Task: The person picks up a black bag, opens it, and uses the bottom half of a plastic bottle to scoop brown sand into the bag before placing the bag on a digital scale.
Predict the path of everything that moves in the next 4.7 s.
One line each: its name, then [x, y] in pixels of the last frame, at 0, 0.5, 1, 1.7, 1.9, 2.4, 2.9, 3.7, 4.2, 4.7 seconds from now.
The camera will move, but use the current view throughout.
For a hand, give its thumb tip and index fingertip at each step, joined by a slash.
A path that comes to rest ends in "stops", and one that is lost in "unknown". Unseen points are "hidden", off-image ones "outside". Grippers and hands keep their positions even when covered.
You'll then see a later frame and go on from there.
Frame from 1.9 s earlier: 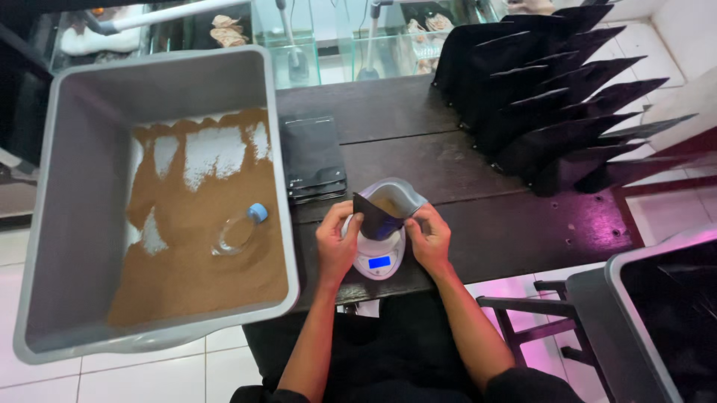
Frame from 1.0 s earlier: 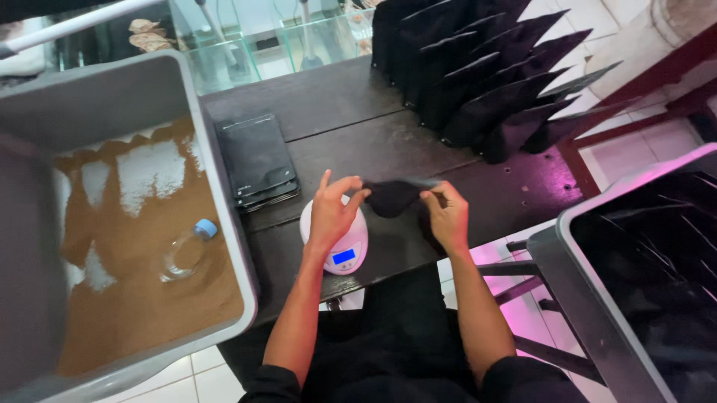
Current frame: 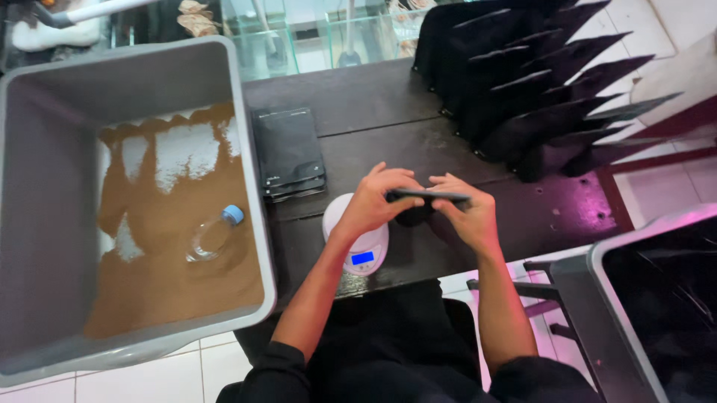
black stand-up pouch: [421, 204] [421, 206] [421, 206] [420, 205] [421, 205] [420, 201] [455, 186] [497, 184] [567, 189] [598, 181]
left hand: [427, 207]/[425, 196] [427, 204]/[425, 201] [426, 203]/[423, 197] [414, 202]/[410, 195] [414, 202]/[410, 200] [418, 210]/[418, 191] [458, 186]/[457, 180] [514, 198]/[514, 169] [593, 204]/[594, 175] [629, 195]/[619, 167]
right hand: [429, 209]/[434, 200] [424, 203]/[431, 201] [432, 205]/[439, 199] [444, 207]/[449, 202] [451, 205]/[457, 207] [408, 233]/[436, 182] [438, 207]/[467, 172] [493, 202]/[551, 180] [550, 217]/[562, 223] [552, 222]/[566, 228]

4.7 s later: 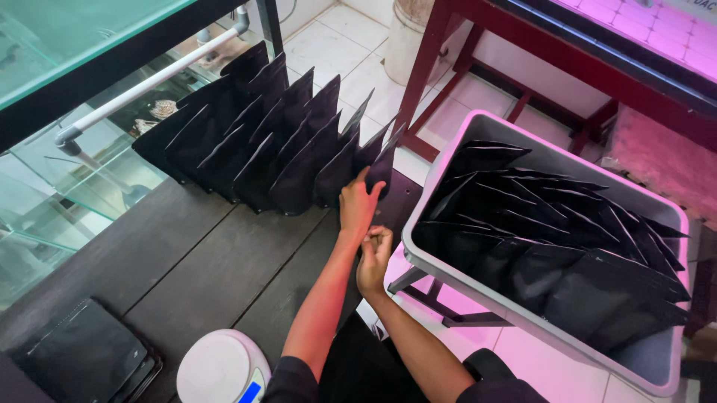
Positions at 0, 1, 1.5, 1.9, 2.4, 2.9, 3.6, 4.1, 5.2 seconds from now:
black stand-up pouch: [84, 356] [84, 356] [84, 356] [84, 356] [84, 359] [93, 353] [148, 281] [14, 371] [58, 361]
left hand: [391, 178]/[373, 162] [364, 208]/[353, 197] [210, 277]/[198, 266] [103, 402]/[81, 397] outside outside [94, 386]/[90, 383] [116, 381]/[110, 390] outside
right hand: [365, 232]/[377, 229] [356, 229]/[364, 218] [220, 279]/[213, 244] [103, 395]/[58, 387] outside [77, 362]/[77, 356] [190, 258]/[169, 252] outside/[80, 389] [138, 365]/[134, 366]

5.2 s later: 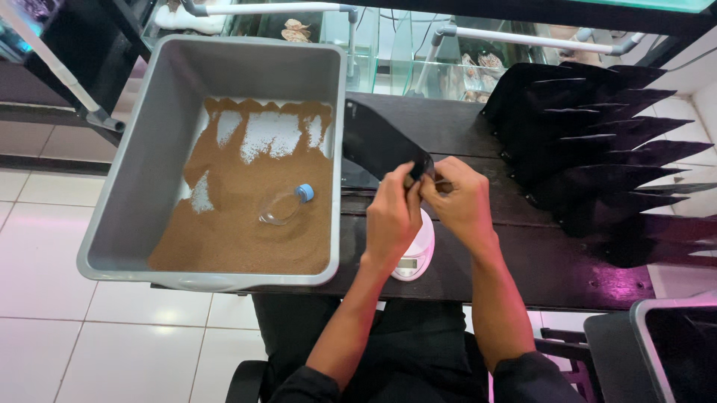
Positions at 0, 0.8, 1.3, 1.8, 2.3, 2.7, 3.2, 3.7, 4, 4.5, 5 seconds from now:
black stand-up pouch: [384, 141] [381, 155] [396, 152] [436, 161] [447, 173] [450, 173] [447, 163] [409, 173] [290, 154] [179, 172] [225, 178]
cut plastic bottle scoop with blue cap: [285, 205] [285, 205] [285, 205] [285, 205] [285, 205] [285, 205] [285, 205] [285, 205] [282, 203] [278, 199] [266, 111]
left hand: [415, 185]/[414, 168] [403, 193]/[411, 164] [437, 190]/[453, 162] [398, 155]/[381, 132] [397, 162]/[397, 165] [389, 166]/[395, 169] [382, 158]/[386, 153] [434, 221]/[401, 142] [322, 187]/[266, 144] [207, 187]/[137, 156] [255, 206]/[205, 160]
right hand: [428, 182]/[426, 181] [440, 185]/[435, 163] [445, 195]/[438, 192] [458, 221]/[458, 199] [496, 197]/[475, 182] [506, 224]/[505, 168] [498, 185]/[486, 187] [426, 197]/[428, 165] [344, 143]/[339, 99] [303, 210]/[302, 199] [298, 127]/[279, 97]

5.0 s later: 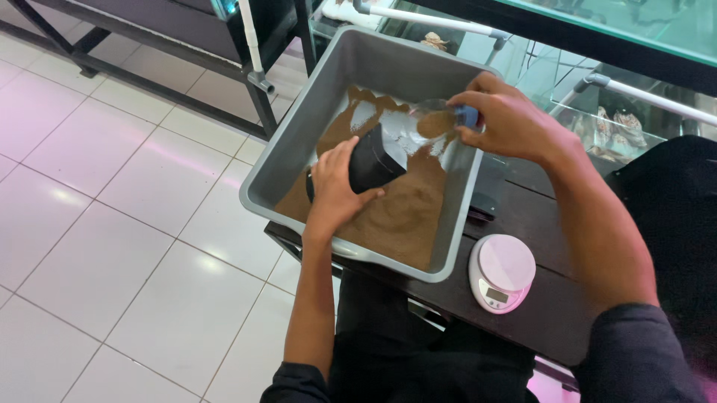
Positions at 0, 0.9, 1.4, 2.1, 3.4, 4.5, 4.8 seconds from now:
cut plastic bottle scoop with blue cap: [441, 119] [405, 198] [438, 154] [408, 119] [400, 131] [424, 169] [424, 124]
left hand: [385, 197]/[360, 144] [385, 191]/[344, 140] [383, 199]/[350, 144] stops
right hand: [461, 141]/[451, 109] [419, 200]/[421, 203] [446, 168]/[437, 153] [447, 129]/[426, 110] [434, 144]/[416, 116] [443, 177]/[432, 165] [451, 139]/[440, 108]

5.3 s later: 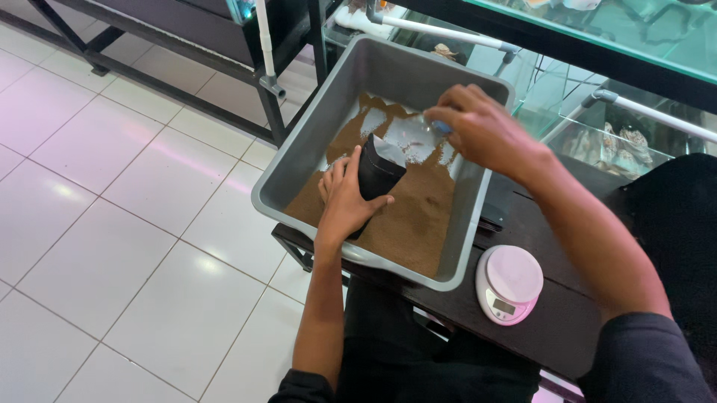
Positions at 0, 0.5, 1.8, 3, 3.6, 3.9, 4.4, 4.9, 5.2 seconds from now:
cut plastic bottle scoop with blue cap: [417, 133] [402, 207] [401, 208] [418, 130] [411, 203] [438, 147] [407, 131] [399, 218] [421, 189]
right hand: [451, 139]/[430, 126] [411, 225]/[402, 213] [418, 221]/[407, 216] [452, 140]/[434, 120] [426, 215]/[425, 210] [462, 158]/[450, 138] [440, 143]/[421, 117] [403, 238]/[405, 228] [437, 201]/[428, 185]

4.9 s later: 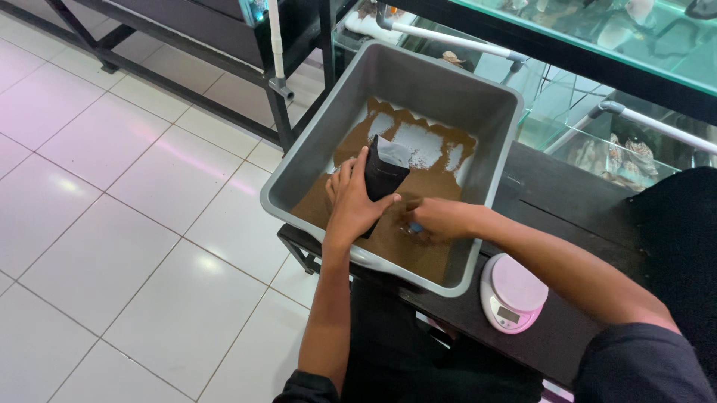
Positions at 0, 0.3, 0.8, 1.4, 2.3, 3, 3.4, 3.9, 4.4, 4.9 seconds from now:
cut plastic bottle scoop with blue cap: [406, 224] [429, 195] [421, 136] [419, 202] [430, 135] [407, 219] [430, 190] [414, 143] [425, 179] [426, 198]
right hand: [409, 243]/[411, 234] [445, 208]/[436, 191] [453, 148]/[442, 120] [442, 204]/[442, 199] [459, 149]/[447, 119] [427, 244]/[426, 233] [452, 203]/[440, 185] [448, 154]/[432, 124] [446, 184]/[439, 175] [439, 211]/[430, 196]

